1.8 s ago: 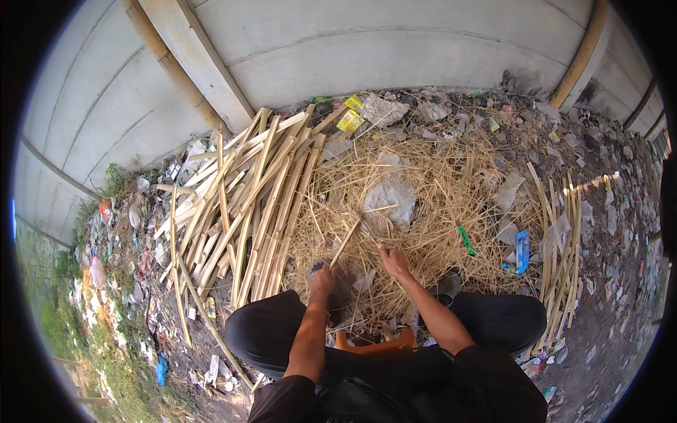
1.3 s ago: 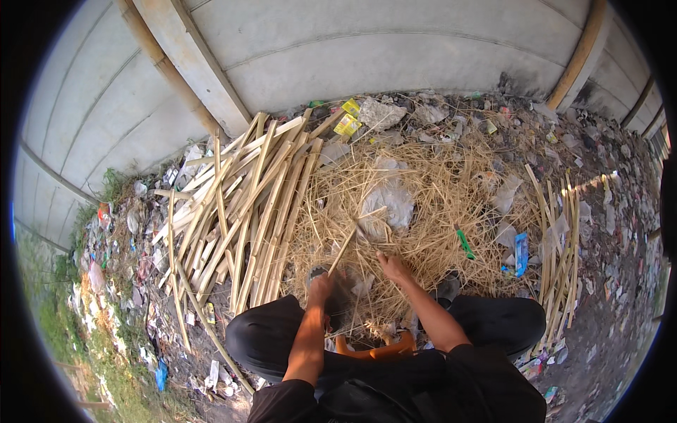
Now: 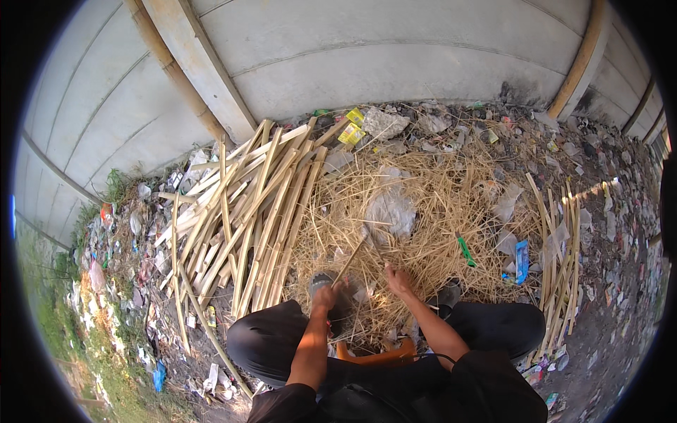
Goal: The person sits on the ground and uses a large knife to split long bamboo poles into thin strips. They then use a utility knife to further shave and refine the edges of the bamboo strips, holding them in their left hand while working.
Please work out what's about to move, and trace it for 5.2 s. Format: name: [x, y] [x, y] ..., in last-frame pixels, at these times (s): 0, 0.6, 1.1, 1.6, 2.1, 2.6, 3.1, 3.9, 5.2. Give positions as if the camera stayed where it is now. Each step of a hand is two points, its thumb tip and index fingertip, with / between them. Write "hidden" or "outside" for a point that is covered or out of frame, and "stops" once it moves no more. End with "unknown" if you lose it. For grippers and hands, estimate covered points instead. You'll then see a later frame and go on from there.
pointed bamboo strip: [347, 263] [347, 267] [345, 270] [346, 270] [343, 270] [341, 247] [355, 237] [356, 245] [356, 216]
large dark-bladed knife: [377, 249] [372, 248] [369, 252] [370, 251] [379, 243] [406, 236] [427, 258] stops
green utility knife: [465, 250] [465, 250] [465, 250] [465, 250] [465, 250] [465, 250] [465, 250] [465, 250] [453, 257]
left hand: [340, 286]/[333, 290] [340, 285]/[332, 293] [339, 285]/[330, 292] [341, 285]/[333, 290] [339, 282]/[333, 292] [345, 258]/[332, 276] [355, 253]/[340, 271] [359, 259]/[344, 271] [368, 223]/[348, 227]
right hand: [384, 263]/[394, 279] [379, 257]/[386, 275] [375, 260]/[381, 279] [376, 261]/[382, 280] [392, 263]/[397, 281] [402, 247]/[409, 242] [407, 175]/[406, 175] [418, 177]/[413, 182] [450, 262]/[455, 259]

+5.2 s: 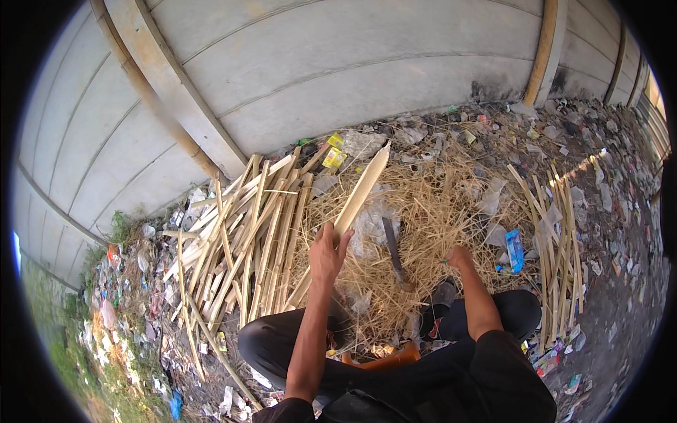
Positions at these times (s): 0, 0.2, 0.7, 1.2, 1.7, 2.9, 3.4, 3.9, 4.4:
pointed bamboo strip: [341, 225] [326, 218] [268, 248] [353, 330] [367, 331] [365, 315] [364, 313] stops
green utility knife: [451, 257] [446, 253] [443, 119] [425, 220] [440, 225] [413, 243] [405, 245] [417, 242] [404, 241]
left hand: [353, 230]/[335, 236] [342, 221]/[323, 224] [290, 250]/[262, 258] [363, 342]/[349, 342] [381, 342]/[372, 326] [370, 315]/[377, 327] [370, 315]/[374, 326] [365, 312]/[371, 326] [369, 313]/[368, 319]
right hand: [448, 262]/[454, 259] [440, 245]/[444, 242] [421, 90]/[404, 96] [398, 238]/[392, 224] [411, 240]/[402, 235] [416, 252]/[405, 227] [404, 256]/[402, 236] [413, 248]/[404, 223] [403, 251]/[405, 236]

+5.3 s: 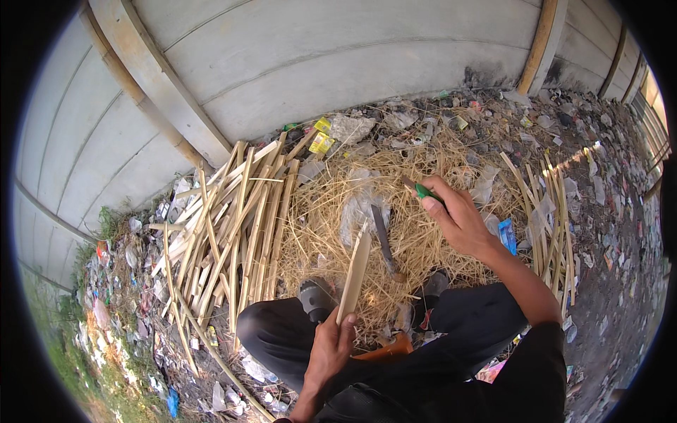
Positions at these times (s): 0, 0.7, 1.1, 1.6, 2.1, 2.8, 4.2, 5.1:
pointed bamboo strip: [346, 310] [345, 321] [344, 318] [324, 325] [328, 325] [352, 335] [338, 283] [348, 270]
green utility knife: [425, 194] [395, 245] [394, 240] [453, 171] [421, 216] [421, 219] [401, 219] [484, 183]
left hand: [354, 314]/[356, 320] [351, 322]/[356, 338] [351, 319]/[353, 337] [326, 332]/[330, 349] [328, 329]/[330, 350] [348, 339]/[347, 360] [344, 285]/[344, 297] [266, 363]/[244, 339]
right hand: [426, 199]/[420, 198] [392, 256]/[392, 238] [392, 251]/[391, 237] [446, 172]/[449, 174] [386, 255]/[374, 229] [415, 262]/[412, 258] [374, 229]/[357, 232] [486, 131]/[478, 138]

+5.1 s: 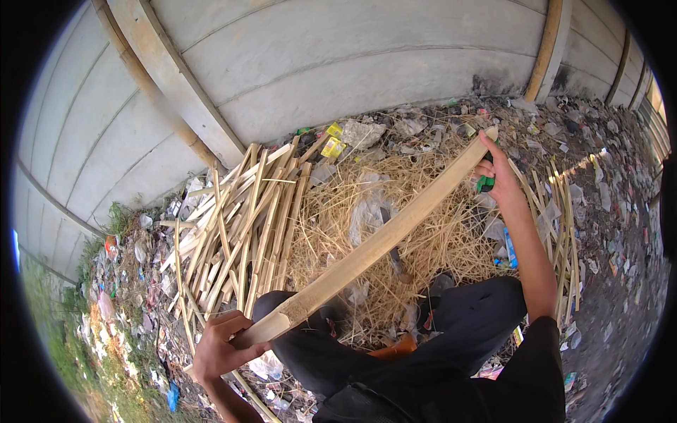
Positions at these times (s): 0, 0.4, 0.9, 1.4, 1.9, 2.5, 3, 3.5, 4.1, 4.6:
pointed bamboo strip: [354, 262] [376, 247] [361, 205] [369, 216] [371, 223] [364, 223] [370, 221] [368, 221] [369, 212] [379, 214]
green utility knife: [484, 184] [505, 156] [393, 275] [375, 284] [379, 266] [387, 265] [384, 260] [395, 257] [389, 260] [389, 260]
left hand: [272, 353]/[252, 330] [338, 324]/[319, 327] [362, 295]/[354, 293] [385, 311]/[375, 284] [373, 306]/[367, 278] [366, 307]/[349, 301] [369, 300]/[349, 301] [372, 307]/[342, 313] [365, 303]/[338, 313] [369, 307]/[342, 314]
right hand: [486, 134]/[479, 140] [512, 137]/[492, 146] [389, 286]/[394, 266] [374, 297]/[378, 276] [377, 278]/[381, 262] [385, 275]/[388, 257] [383, 267]/[389, 251] [392, 267]/[395, 248] [385, 273]/[389, 255] [386, 270]/[390, 254]

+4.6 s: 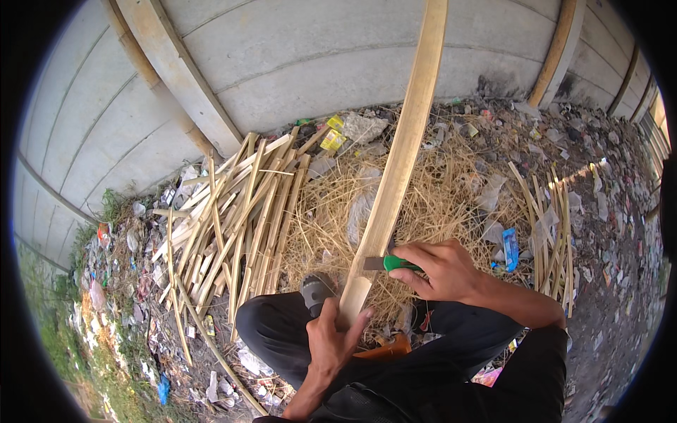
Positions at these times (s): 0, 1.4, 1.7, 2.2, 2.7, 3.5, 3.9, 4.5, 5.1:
pointed bamboo strip: [384, 214] [397, 234] [401, 237] [378, 215] [379, 210] [380, 214] [398, 241] [363, 216] [382, 222]
green utility knife: [395, 263] [446, 205] [443, 200] [418, 244] [390, 277] [408, 234] [473, 154] [385, 282] [378, 293]
left hand: [371, 310]/[342, 316] [365, 337]/[347, 335] [374, 323]/[355, 309] [376, 302]/[354, 299] [380, 304]/[355, 295] [371, 314]/[355, 297] [360, 349]/[351, 335] [370, 309]/[360, 287] [382, 313]/[384, 311]
right hand: [392, 274]/[396, 257] [421, 216]/[411, 199] [411, 224]/[412, 214] [412, 255]/[414, 239] [385, 291]/[388, 271] [397, 250]/[405, 233] [467, 154]/[468, 157] [380, 294]/[382, 274] [376, 305]/[379, 287]

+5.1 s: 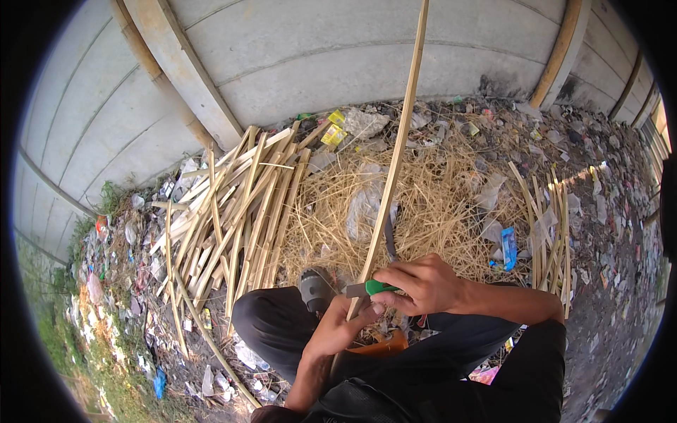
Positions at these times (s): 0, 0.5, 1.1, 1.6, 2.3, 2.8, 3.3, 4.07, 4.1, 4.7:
pointed bamboo strip: [383, 217] [378, 217] [374, 217] [382, 250] [372, 214] [372, 213] [376, 214] [367, 211] [367, 208] [373, 205]
green utility knife: [378, 288] [378, 281] [389, 251] [485, 140] [374, 281] [386, 253] [403, 229] [381, 274] [378, 275] [385, 251]
left hand: [380, 308]/[383, 306] [377, 303]/[375, 303] [368, 308]/[361, 311] [348, 345]/[342, 337] [365, 290]/[352, 282] [362, 294]/[350, 283] [359, 303]/[346, 299] [361, 301]/[334, 303] [363, 298]/[335, 301] [369, 296]/[339, 298]
right hand: [375, 300]/[379, 282] [378, 292]/[381, 276] [385, 262]/[391, 246] [481, 137]/[479, 143] [371, 293]/[377, 273] [382, 265]/[389, 250] [396, 239]/[400, 224] [378, 281]/[384, 266] [375, 286]/[380, 270] [379, 263]/[385, 246]

